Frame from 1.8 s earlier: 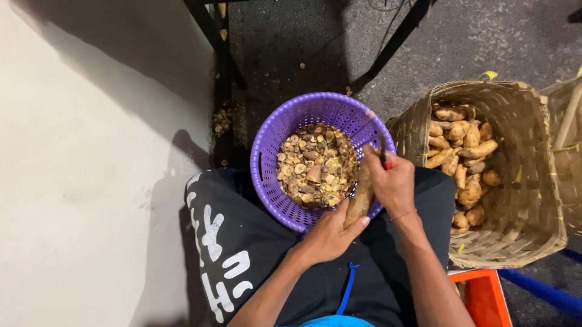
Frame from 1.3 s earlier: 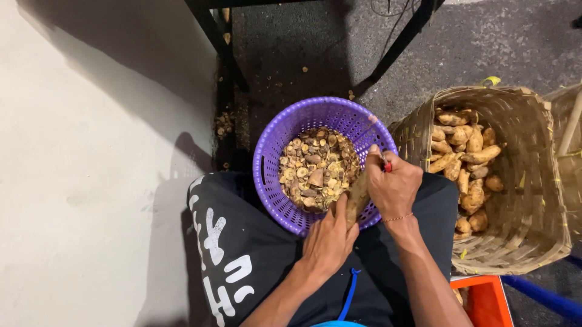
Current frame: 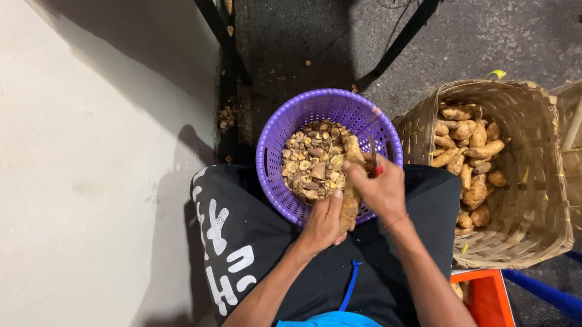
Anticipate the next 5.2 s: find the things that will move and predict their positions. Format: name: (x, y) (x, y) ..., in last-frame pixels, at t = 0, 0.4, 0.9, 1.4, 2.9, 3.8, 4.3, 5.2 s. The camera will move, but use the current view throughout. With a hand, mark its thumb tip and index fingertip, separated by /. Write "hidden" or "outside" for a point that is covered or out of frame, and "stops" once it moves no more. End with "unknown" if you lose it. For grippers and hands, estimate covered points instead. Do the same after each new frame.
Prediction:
long sweet potato: (352, 189) (349, 188) (329, 172) (367, 187) (346, 184) (356, 176) (360, 173) (360, 180)
red-handled knife: (376, 165) (372, 151) (350, 189) (391, 145) (378, 164) (380, 168) (375, 170) (388, 161)
left hand: (335, 190)/(348, 218) (335, 188)/(345, 220) (318, 176)/(336, 197) (357, 195)/(357, 202) (328, 181)/(345, 212) (344, 209)/(339, 189) (339, 210)/(344, 186) (346, 208)/(344, 193)
right hand: (344, 169)/(355, 161) (347, 144)/(358, 166) (320, 187)/(342, 150) (364, 141)/(372, 163) (345, 162)/(361, 149) (351, 165)/(365, 156) (353, 168)/(367, 156) (365, 159)/(370, 167)

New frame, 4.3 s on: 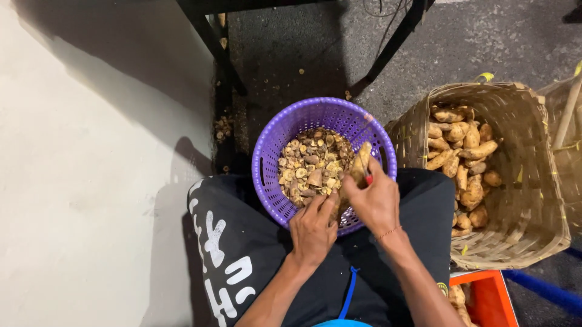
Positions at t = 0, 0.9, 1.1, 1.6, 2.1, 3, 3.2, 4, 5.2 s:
long sweet potato: (354, 180) (354, 187) (361, 193) (346, 183) (341, 183) (339, 194) (341, 197) (338, 185) (340, 187)
red-handled knife: (368, 177) (381, 168) (397, 155) (368, 184) (376, 176) (358, 186) (360, 187) (354, 194) (366, 174)
left hand: (335, 217)/(338, 193) (342, 215)/(338, 201) (360, 217)/(343, 204) (343, 213)/(328, 202) (338, 206)/(334, 182) (325, 195)/(343, 214) (327, 199)/(344, 222) (328, 198)/(335, 217) (324, 193)/(337, 225)
right hand: (346, 176)/(360, 163) (357, 166)/(363, 174) (373, 147)/(378, 173) (333, 182)/(358, 159) (338, 168)/(356, 157) (333, 180)/(349, 164) (328, 189)/(349, 168) (330, 191)/(350, 165) (337, 169)/(340, 171)

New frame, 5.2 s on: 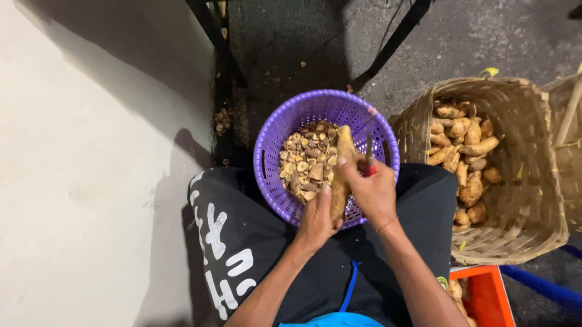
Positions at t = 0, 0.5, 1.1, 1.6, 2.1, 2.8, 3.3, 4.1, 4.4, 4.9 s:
long sweet potato: (343, 179) (350, 179) (350, 179) (357, 179) (356, 180) (361, 183) (327, 168) (345, 184) (336, 180) (351, 189)
red-handled knife: (369, 166) (373, 173) (381, 167) (390, 150) (385, 160) (394, 148) (347, 193) (382, 160) (358, 183) (395, 160)
left hand: (327, 185)/(339, 217) (336, 195)/(337, 212) (341, 197)/(339, 205) (355, 204)/(340, 198) (358, 208)/(343, 191) (356, 215)/(347, 194) (347, 211)/(341, 204) (323, 189)/(345, 214) (318, 185)/(339, 216) (340, 191)/(354, 216)
right hand: (340, 161)/(343, 163) (340, 168)/(350, 160) (348, 162)/(354, 161) (363, 147)/(371, 163) (363, 159)/(370, 165) (368, 144)/(378, 166) (317, 194)/(332, 177) (353, 148)/(362, 143) (321, 182)/(362, 147) (373, 144)/(372, 168)

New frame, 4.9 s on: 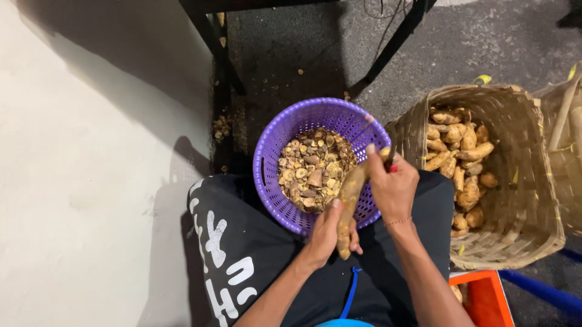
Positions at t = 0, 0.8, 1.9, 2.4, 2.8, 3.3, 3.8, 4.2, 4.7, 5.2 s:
long sweet potato: (349, 195) (359, 197) (356, 195) (340, 187) (363, 196) (341, 187) (350, 194) (334, 191) (342, 198) (321, 181)
red-handled knife: (392, 166) (389, 163) (380, 160) (361, 183) (394, 156) (361, 193) (393, 159) (367, 184) (421, 164) (373, 189)
left hand: (339, 198)/(353, 222) (347, 203)/(358, 205) (341, 201)/(347, 219) (324, 194)/(338, 220) (344, 203)/(356, 226) (326, 192)/(339, 215) (331, 194)/(355, 217) (317, 186)/(339, 221) (322, 192)/(345, 219) (321, 176)/(338, 195)
right hand: (370, 151)/(370, 174) (365, 152)/(372, 171) (356, 151)/(365, 167) (329, 182)/(352, 154) (368, 146)/(368, 162) (330, 188)/(355, 161) (372, 150)/(370, 166) (332, 178)/(346, 168) (396, 149)/(388, 156) (355, 192)/(355, 177)

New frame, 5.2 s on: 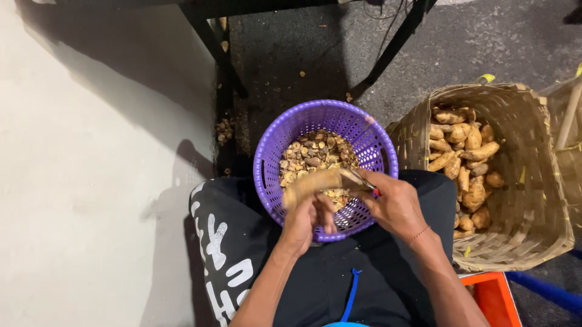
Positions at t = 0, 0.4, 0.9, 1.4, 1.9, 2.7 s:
long sweet potato: (320, 182) (313, 184) (329, 187) (358, 193) (341, 186) (358, 201)
red-handled knife: (373, 190) (362, 211) (358, 193) (393, 160) (366, 195) (396, 168)
left hand: (319, 177)/(337, 197) (311, 184)/(310, 173) (355, 218)/(342, 198) (359, 227)/(350, 203) (338, 219)/(329, 214) (344, 226)/(337, 212)
right hand: (354, 193)/(354, 178) (339, 210)/(343, 224) (319, 199)/(342, 156) (370, 147)/(366, 172) (330, 192)/(341, 188) (373, 156)/(367, 175)

